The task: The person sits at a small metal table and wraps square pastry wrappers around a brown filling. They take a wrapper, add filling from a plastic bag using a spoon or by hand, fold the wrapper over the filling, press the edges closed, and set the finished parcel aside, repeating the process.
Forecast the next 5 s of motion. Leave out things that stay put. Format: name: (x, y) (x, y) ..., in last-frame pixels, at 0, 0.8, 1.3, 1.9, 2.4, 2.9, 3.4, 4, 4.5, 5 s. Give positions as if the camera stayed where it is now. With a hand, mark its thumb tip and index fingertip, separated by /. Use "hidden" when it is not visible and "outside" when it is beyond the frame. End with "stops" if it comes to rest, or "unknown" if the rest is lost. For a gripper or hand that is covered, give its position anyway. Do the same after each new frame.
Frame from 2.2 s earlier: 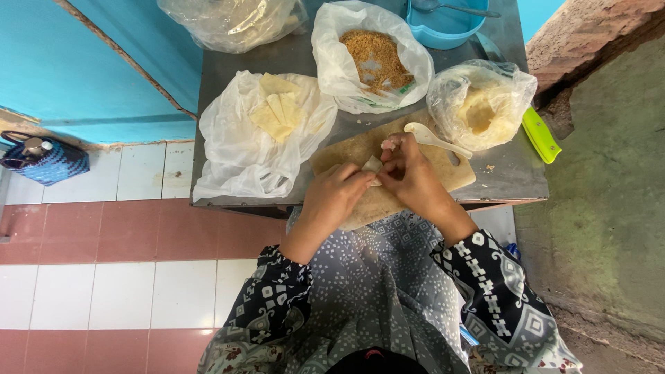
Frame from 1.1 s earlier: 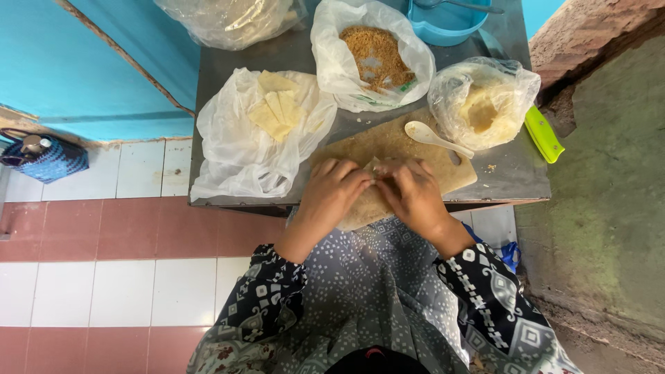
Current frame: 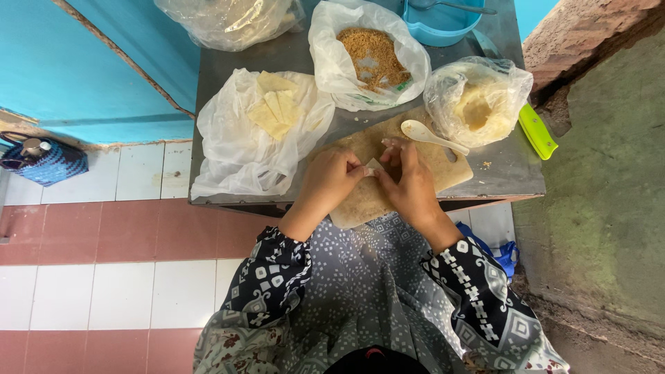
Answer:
pale pastry wrapper: (373, 168) (368, 168) (373, 163) (371, 151) (341, 118) hidden hidden hidden hidden hidden
thin stack of pastry wrappers: hidden hidden hidden hidden hidden hidden hidden (266, 124) (271, 113) (275, 113)
left hand: (369, 169)/(356, 171) (360, 188)/(358, 162) (367, 188)/(359, 149) (330, 158)/(320, 116) (198, 119)/(199, 112) (243, 102)/(243, 95) (241, 118)/(244, 111) (242, 115)/(246, 113) (253, 105)/(255, 100) (253, 108)/(259, 108)
right hand: (377, 172)/(388, 144) (379, 183)/(372, 155) (379, 175)/(383, 140) (382, 167)/(386, 130) (351, 115)/(338, 71) outside (262, 109)/(247, 59) (259, 108)/(245, 60) (266, 95)/(266, 51) (268, 102)/(270, 53)

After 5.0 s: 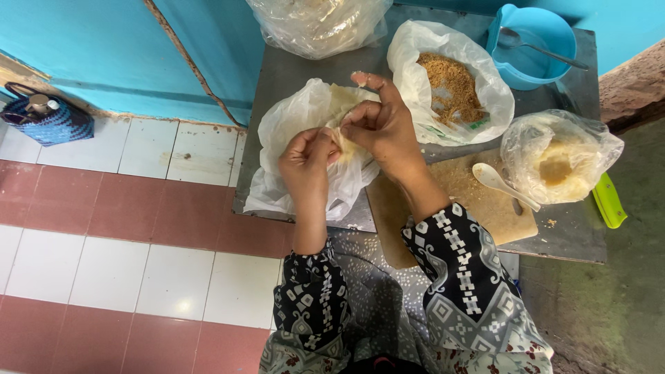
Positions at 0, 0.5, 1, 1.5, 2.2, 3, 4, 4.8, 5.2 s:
white plastic soup spoon: (501, 184) (501, 184) (501, 184) (501, 184) (501, 184) (493, 182) (451, 94) (466, 213) (459, 223)
pale pastry wrapper: (338, 140) (286, 147) (408, 214) (444, 222) (429, 237) (433, 232) (432, 204) (428, 206) (440, 208)
left hand: (324, 130)/(328, 130) (253, 142)/(270, 125) (412, 201)/(405, 183) (431, 219)/(429, 197) (418, 237)/(415, 210) (412, 226)/(407, 224) (416, 208)/(411, 207) (410, 213)/(405, 209) (419, 215)/(416, 203)
right hand: (346, 130)/(359, 79) (362, 119)/(368, 82) (425, 187)/(432, 139) (526, 200)/(546, 174) (459, 247)/(437, 218) (492, 222)/(485, 186) (455, 90)/(467, 49) (478, 223)/(494, 209) (475, 260)/(460, 241)

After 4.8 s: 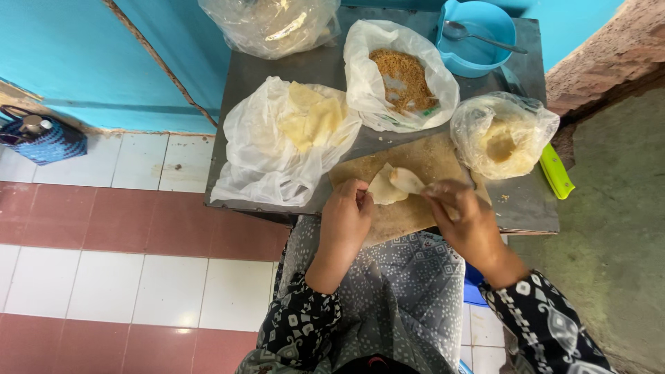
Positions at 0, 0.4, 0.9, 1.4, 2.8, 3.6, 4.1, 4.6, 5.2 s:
white plastic soup spoon: (418, 188) (409, 197) (429, 191) (462, 169) stops
left hand: (370, 194)/(365, 190) (377, 194)/(373, 183) (382, 194)/(382, 182) (392, 197)/(389, 186) (388, 200)/(383, 187) (391, 202)/(390, 192) (389, 194)/(385, 188) (381, 185)/(376, 182) (382, 196)/(384, 186)
right hand: (429, 197)/(439, 181) (425, 230)/(408, 212) (439, 220)/(432, 207) (434, 186)/(444, 153) (405, 188)/(419, 144) (401, 190)/(416, 165) (401, 188)/(409, 164) (396, 187)/(400, 160) (397, 196)/(400, 176)

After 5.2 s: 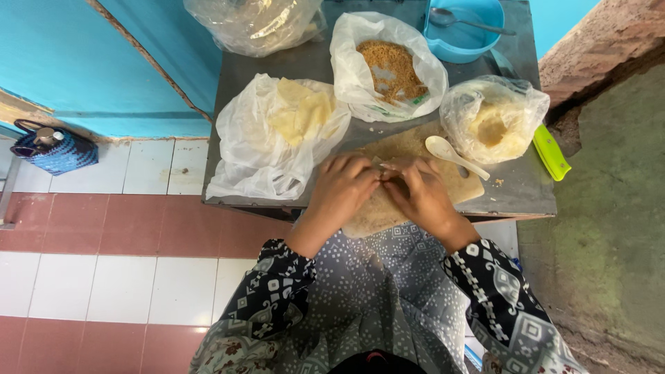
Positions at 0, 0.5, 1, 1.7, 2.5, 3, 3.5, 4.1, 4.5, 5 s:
pale pastry wrapper: (381, 172) (376, 177) (376, 175) (376, 166) outside hidden hidden hidden hidden hidden
pale pastry wrapper: hidden hidden hidden hidden hidden hidden hidden (286, 103) (307, 131) (388, 168)
thin stack of pastry wrappers: hidden hidden hidden hidden hidden hidden hidden (296, 99) (317, 127) (389, 165)
left hand: (374, 184)/(375, 174) (372, 178)/(365, 174) (362, 196)/(368, 178) (362, 176)/(362, 143) (275, 114)/(261, 108) (268, 121)/(265, 113) (287, 135)/(267, 126) (283, 141)/(270, 136) (295, 132)/(317, 125) (374, 175)/(400, 164)
right hand: (389, 183)/(390, 162) (382, 181)/(386, 159) (385, 184)/(384, 166) (401, 171)/(408, 130) outside (274, 125)/(266, 82) (269, 106)/(256, 47) (265, 89)/(275, 30) (322, 147)/(303, 99) (392, 176)/(407, 142)

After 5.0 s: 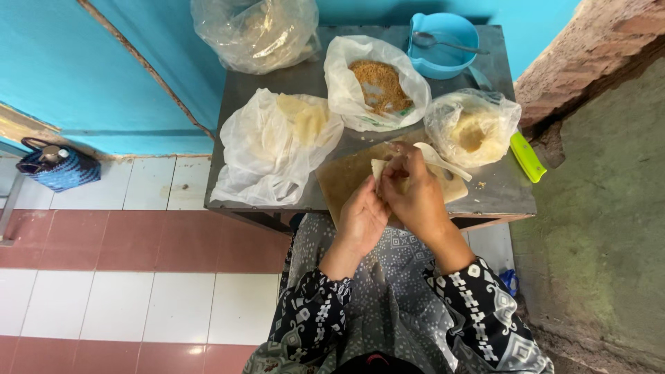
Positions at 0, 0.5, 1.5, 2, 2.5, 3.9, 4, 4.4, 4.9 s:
pale pastry wrapper: (379, 171) (385, 187) (379, 189) (337, 197) (394, 176) (392, 189) (388, 189) (386, 187) (396, 184)
thin stack of pastry wrappers: (381, 171) (387, 188) (389, 188) (327, 131) stops
left hand: (367, 179)/(390, 169) (378, 188)/(379, 177) (364, 190)/(368, 190) (312, 194)/(319, 190) (382, 176)/(373, 173) (381, 187)/(377, 170) (379, 188)/(374, 169) (376, 191)/(369, 182) (380, 190)/(375, 187)
right hand: (383, 178)/(396, 146) (392, 180)/(407, 157) (399, 183)/(412, 159) (353, 144)/(346, 109) (410, 180)/(436, 137) (419, 197)/(397, 174) (409, 198)/(387, 172) (413, 197)/(392, 173) (446, 177)/(449, 149)

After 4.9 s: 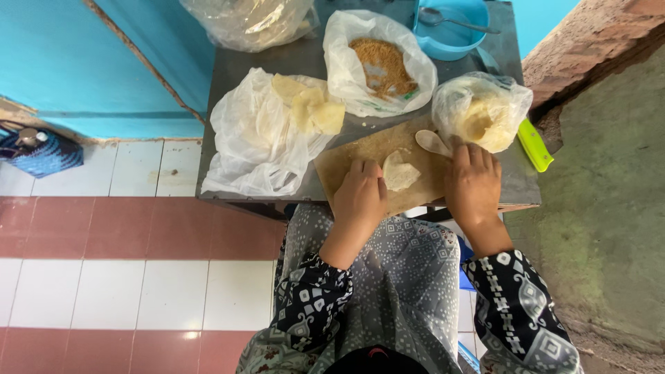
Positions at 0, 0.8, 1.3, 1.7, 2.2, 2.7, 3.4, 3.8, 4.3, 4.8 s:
white plastic soup spoon: (442, 149) (382, 52) (414, 85) (413, 181) (453, 182) (416, 199) (404, 201) (492, 137) (383, 71) (383, 71)
pale pastry wrapper: (399, 172) (387, 181) (383, 179) (379, 190) (406, 172) (391, 187) stops
left hand: (382, 179)/(377, 176) (368, 176)/(361, 168) (365, 171)/(359, 172) (369, 195)/(364, 179) (391, 163)/(385, 152) (371, 181)/(367, 169) (372, 186)/(373, 171) (381, 187)/(381, 170) stops
right hand: (450, 165)/(454, 137) (388, 49)/(388, 13) (423, 94)/(447, 69) (432, 192)/(453, 170) (473, 197)/(504, 176) (427, 208)/(445, 189) (418, 231)/(414, 207) (501, 154)/(533, 140) (425, 131)/(441, 94) (410, 188)/(423, 157)

